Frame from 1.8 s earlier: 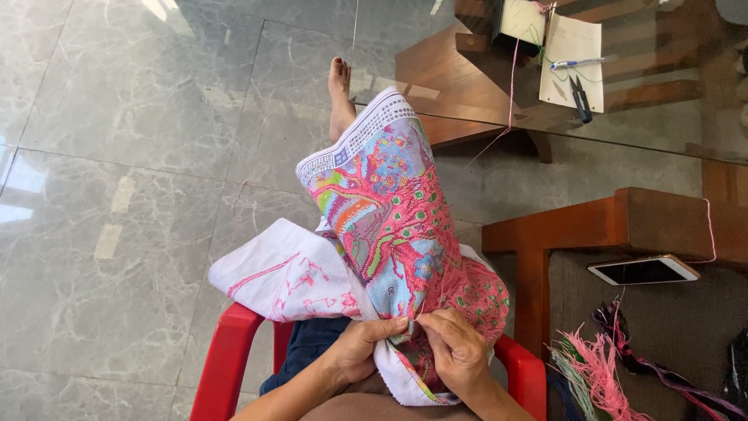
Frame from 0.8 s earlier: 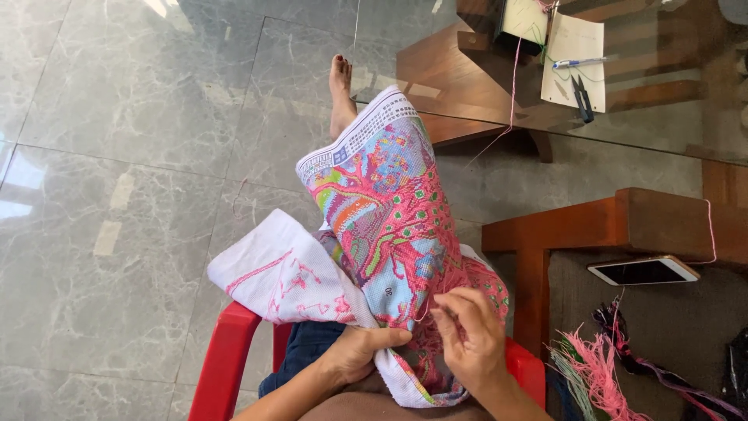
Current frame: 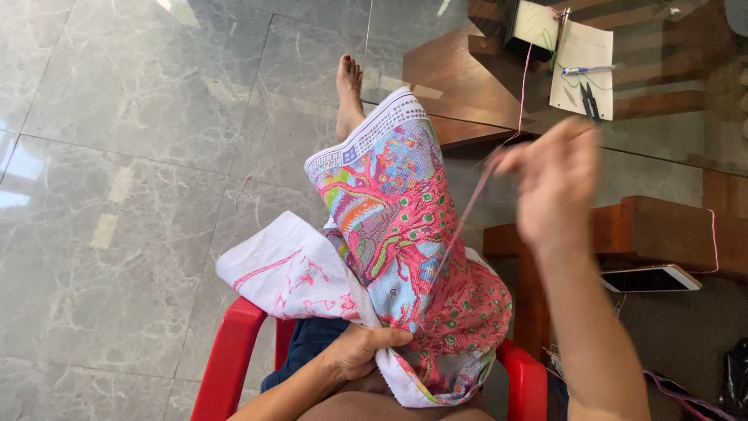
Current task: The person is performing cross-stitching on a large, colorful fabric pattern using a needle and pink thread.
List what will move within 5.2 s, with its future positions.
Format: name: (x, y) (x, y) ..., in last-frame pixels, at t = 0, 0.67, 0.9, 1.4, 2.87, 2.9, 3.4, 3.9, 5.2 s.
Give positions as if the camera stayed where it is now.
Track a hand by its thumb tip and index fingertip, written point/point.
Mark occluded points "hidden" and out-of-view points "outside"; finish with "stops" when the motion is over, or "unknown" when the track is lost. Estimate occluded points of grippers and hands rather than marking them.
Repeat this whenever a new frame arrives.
needle with pink thread: (493, 161) (421, 321) (416, 322) (414, 321) outside outside outside (417, 325) (413, 327)
left hand: (412, 338)/(419, 307) (407, 326)/(418, 304) (406, 324)/(416, 306) (405, 326)/(415, 311) (412, 323)/(419, 305) (411, 320)/(419, 301) (413, 323)/(419, 298) (407, 325)/(415, 309) (409, 324)/(419, 323)
right hand: (554, 134)/(544, 145) (444, 325)/(430, 317) (426, 326)/(422, 317) (431, 321)/(420, 321) (435, 363)/(432, 352) unknown

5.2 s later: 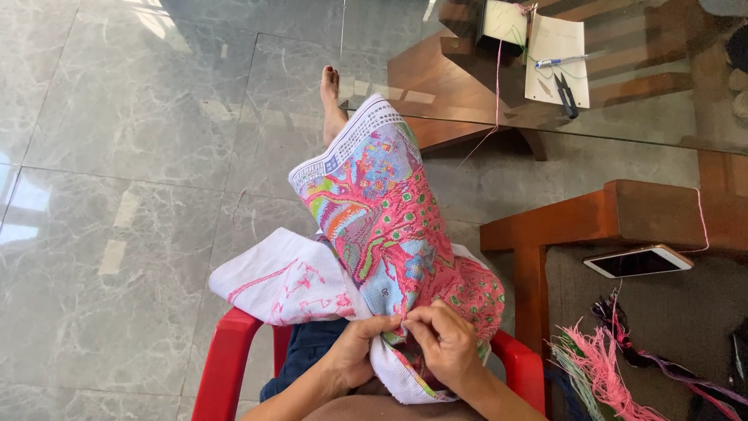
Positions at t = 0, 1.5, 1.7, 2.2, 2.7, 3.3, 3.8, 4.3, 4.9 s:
needle with pink thread: (403, 323) (461, 288) (404, 319) (404, 318) (403, 316) (406, 319) (479, 413) (518, 412) (411, 328)
left hand: (401, 321)/(412, 320) (398, 321)/(408, 305) (397, 320)/(408, 306) (397, 320)/(407, 307) (397, 320)/(407, 303) (402, 329)/(407, 313) (397, 319)/(409, 299) (405, 325)/(414, 306) (404, 333)/(412, 322)
right hand: (407, 322)/(413, 321) (486, 289)/(475, 284) (419, 326)/(410, 313) (416, 321)/(409, 311) (416, 314)/(410, 316) (411, 324)/(408, 310) outside/(424, 410) outside/(535, 416) (420, 330)/(418, 324)

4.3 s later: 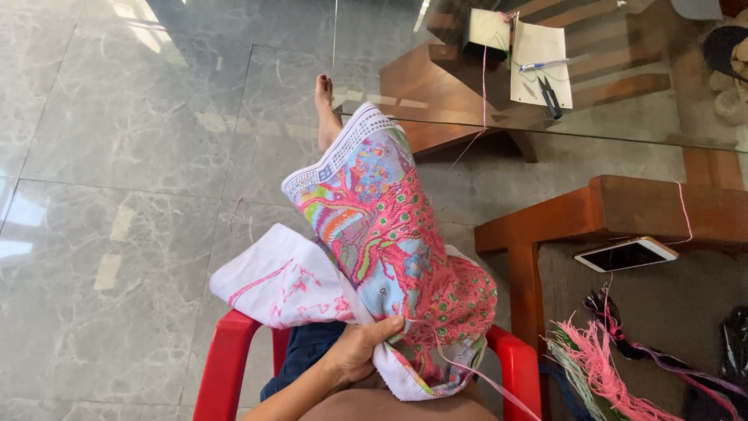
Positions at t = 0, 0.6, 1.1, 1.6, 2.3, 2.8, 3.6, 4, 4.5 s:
needle with pink thread: (514, 401) (408, 323) (406, 322) (404, 319) (405, 312) (393, 289) (427, 300) (404, 316) (401, 317)
left hand: (402, 321)/(411, 303) (402, 329)/(409, 319) (402, 329)/(411, 313) (399, 319)/(407, 310) (402, 325)/(408, 310) (406, 331)/(409, 308) (397, 321)/(407, 305) stops
right hand: (541, 417)/(530, 403) (417, 324)/(415, 318) (423, 321)/(411, 317) (414, 320)/(411, 317) (404, 316)/(409, 306) (404, 283)/(397, 288) (446, 295)/(430, 291) (419, 319)/(410, 312) (420, 317)/(407, 315)

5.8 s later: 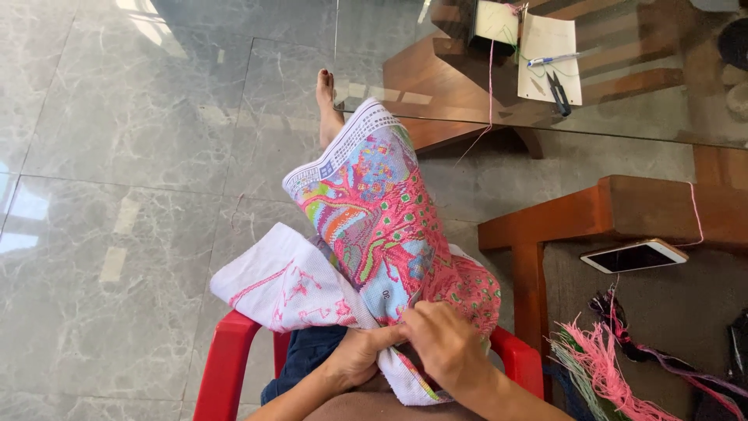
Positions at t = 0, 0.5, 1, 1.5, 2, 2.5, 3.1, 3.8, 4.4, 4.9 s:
needle with pink thread: (403, 319) (442, 347) (486, 378) (413, 323) (412, 323) (411, 322) (413, 321) (412, 322) (406, 315) (398, 305)
left hand: (412, 330)/(415, 313) (410, 326)/(413, 303) (406, 323)/(416, 305) (404, 323)/(415, 304) (404, 325)/(415, 306) (405, 323)/(413, 309) (407, 324)/(414, 309) (407, 322)/(419, 321) (400, 322)/(406, 314) (393, 318)/(403, 302)

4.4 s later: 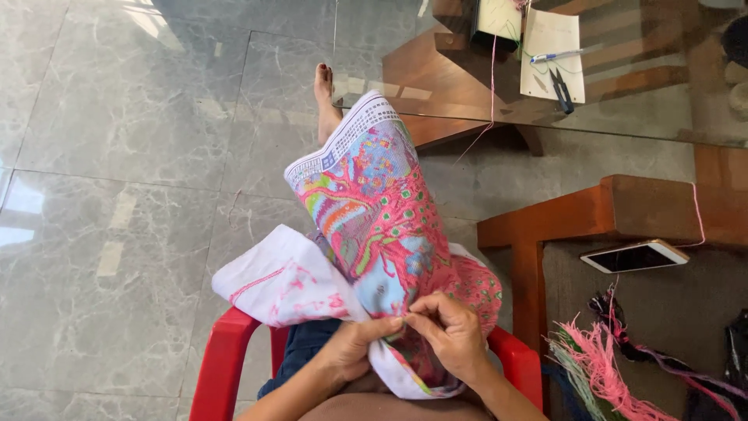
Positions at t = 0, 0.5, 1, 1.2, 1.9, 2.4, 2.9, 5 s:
needle with pink thread: (406, 316) (397, 306) (404, 305) (397, 305) (574, 183) (409, 312) (407, 312) hidden
right hand: (407, 315)/(413, 314) (403, 304)/(398, 299) (409, 310)/(406, 301) (411, 303)/(403, 315) (620, 192)/(632, 194) (421, 315)/(415, 305) (424, 307)/(413, 309) unknown

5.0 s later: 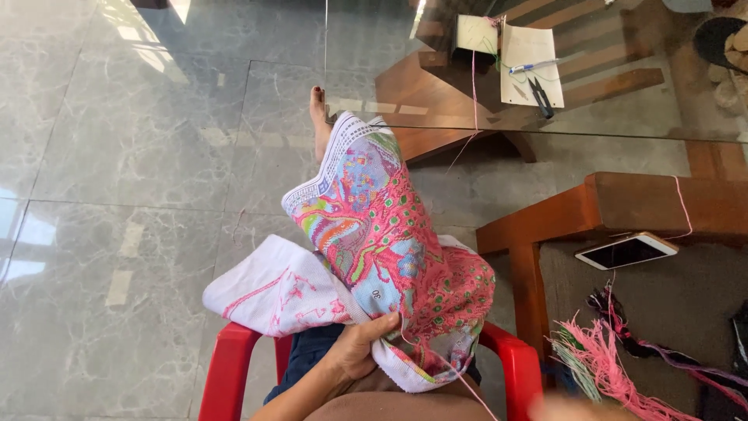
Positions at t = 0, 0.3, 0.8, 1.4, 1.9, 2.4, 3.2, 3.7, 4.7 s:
needle with pink thread: hidden (415, 316) (409, 317) (406, 316) (405, 318) (398, 313) (454, 147) (401, 312) (400, 311)

